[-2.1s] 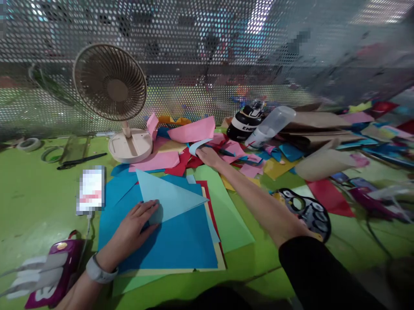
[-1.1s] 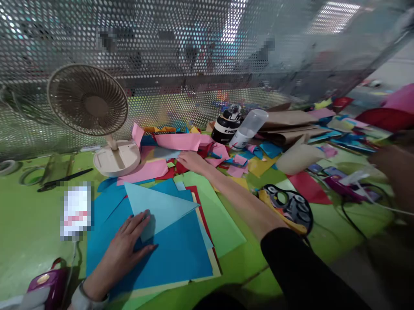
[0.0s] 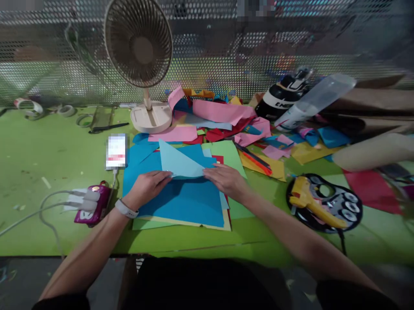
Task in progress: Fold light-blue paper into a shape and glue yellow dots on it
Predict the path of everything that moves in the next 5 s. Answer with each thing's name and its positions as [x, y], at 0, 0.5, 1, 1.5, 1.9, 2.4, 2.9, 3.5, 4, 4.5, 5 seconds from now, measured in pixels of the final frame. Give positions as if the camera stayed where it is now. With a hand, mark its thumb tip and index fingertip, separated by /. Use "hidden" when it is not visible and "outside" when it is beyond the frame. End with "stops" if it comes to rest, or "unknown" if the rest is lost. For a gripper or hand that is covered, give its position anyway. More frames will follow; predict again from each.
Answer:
light-blue square paper: [179, 165] [178, 166] [180, 167] [188, 166] [186, 163] [176, 174] [178, 174] [185, 169] [190, 170] [189, 174] [189, 175]
left hand: [171, 180]/[174, 174] [171, 183]/[177, 178] [169, 182]/[179, 176] [170, 177]/[157, 149] unknown
right hand: [207, 177]/[201, 177] [205, 182]/[198, 180] [203, 184]/[198, 175] [214, 164]/[214, 173] [213, 164]/[208, 168] [202, 201]/[189, 182] [209, 175]/[198, 169] [221, 183]/[204, 170] [223, 186]/[211, 185] [217, 183]/[222, 194] [217, 175]/[218, 161]

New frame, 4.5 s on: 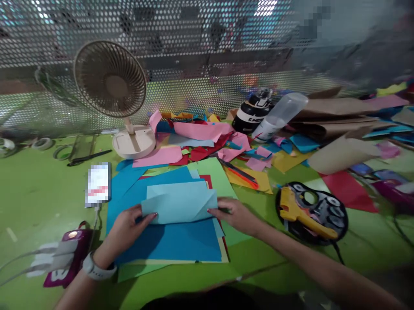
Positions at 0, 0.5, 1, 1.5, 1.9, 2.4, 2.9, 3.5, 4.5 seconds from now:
left hand: [155, 215]/[147, 227] [157, 210]/[147, 223] [155, 208]/[149, 218] [158, 223]/[150, 215] [151, 224]/[155, 219] [147, 237]/[162, 233] [157, 233]/[169, 219] [157, 221]/[158, 204] [168, 209]/[168, 206]
right hand: [208, 210]/[216, 220] [207, 201]/[206, 184] [204, 201]/[202, 183] [207, 200]/[207, 176] [209, 204]/[210, 179] [214, 196]/[200, 193] [217, 244]/[197, 209] [206, 210]/[206, 215] [192, 218]/[193, 217]

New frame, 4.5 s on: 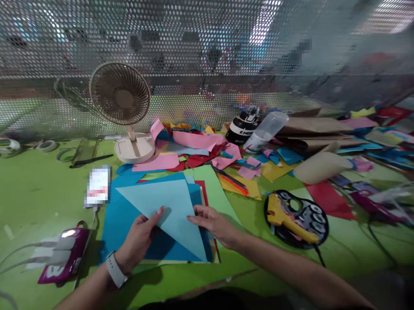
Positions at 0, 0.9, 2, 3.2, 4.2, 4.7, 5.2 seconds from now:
light-blue square paper: [169, 207] [158, 209] [134, 206] hidden [121, 217] [120, 216] [128, 216]
stack of blue, yellow and red sheets: [165, 237] [165, 237] [161, 215] [169, 220] [157, 228] [161, 219] [166, 224]
left hand: [165, 208]/[165, 207] [151, 208]/[151, 207] [132, 204]/[138, 203] unknown
right hand: [187, 217]/[188, 218] [202, 190]/[202, 181] [180, 241]/[171, 234] [192, 195]/[197, 187] [191, 235]/[172, 224] [193, 228]/[178, 210] [197, 178]/[193, 164]

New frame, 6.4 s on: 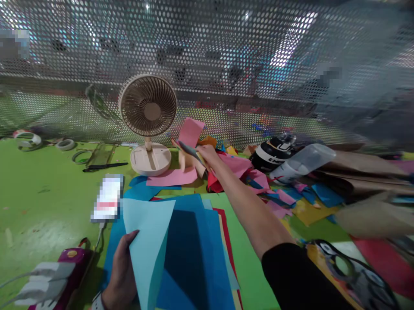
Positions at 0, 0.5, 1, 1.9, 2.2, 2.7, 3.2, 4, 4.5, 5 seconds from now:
light-blue square paper: [149, 239] [150, 240] [149, 232] [169, 224] [181, 236] [175, 234] [177, 225] [180, 237] stops
bunch of pink and multicoloured paper scraps: [190, 142] [191, 146] [191, 146] [194, 161] stops
left hand: [142, 235]/[147, 231] [143, 235]/[149, 228] [144, 235]/[146, 222] [162, 236]/[157, 238] [170, 247]/[169, 251] [158, 230]/[157, 237] [161, 234]/[170, 236] [171, 269]/[181, 261] [173, 266]/[181, 261] [166, 251]/[159, 258]
right hand: [193, 150]/[196, 148] [197, 146]/[192, 148] [206, 154]/[214, 146] [205, 182]/[205, 172] [197, 236]/[209, 246] [216, 252]/[197, 237] [186, 263]/[175, 245] [235, 266]/[211, 253] [196, 264]/[193, 261] [194, 256]/[201, 259]

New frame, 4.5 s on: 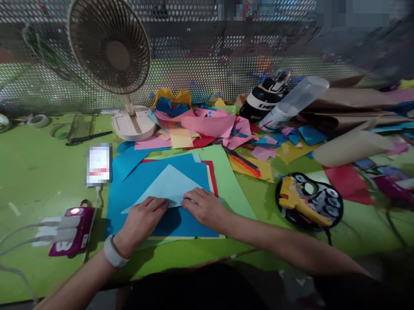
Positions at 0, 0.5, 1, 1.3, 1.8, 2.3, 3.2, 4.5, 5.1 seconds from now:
left hand: [164, 210]/[171, 206] [156, 200]/[151, 207] [190, 229]/[185, 195] [187, 231]/[181, 194] [188, 229]/[182, 193] [187, 230]/[180, 196] [177, 232]/[160, 194] [167, 202]/[165, 206] [142, 205]/[139, 210]
right hand: [183, 205]/[181, 204] [182, 200]/[188, 202] [182, 199]/[187, 200] [185, 199]/[188, 201] [208, 192]/[217, 196] [177, 229]/[177, 196] [186, 232]/[184, 192] [175, 204]/[180, 202] [175, 203]/[181, 202]

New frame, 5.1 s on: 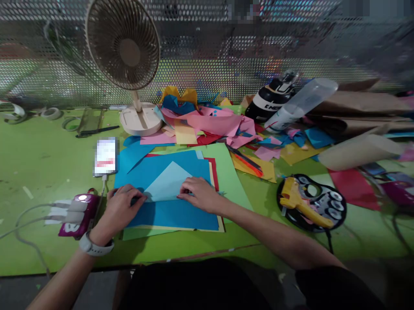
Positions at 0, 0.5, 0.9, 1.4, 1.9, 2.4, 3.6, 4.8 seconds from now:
left hand: [144, 196]/[141, 201] [179, 204]/[173, 183] [198, 227]/[175, 185] [198, 233]/[171, 189] [203, 237]/[179, 190] [196, 241]/[165, 193] [188, 226]/[183, 187] [165, 202]/[169, 197]
right hand: [177, 196]/[182, 196] [179, 196]/[182, 196] [178, 198]/[182, 198] [178, 196]/[183, 196] [180, 196]/[184, 196] [178, 196]/[184, 196] [197, 186]/[198, 179] [190, 198]/[183, 196]

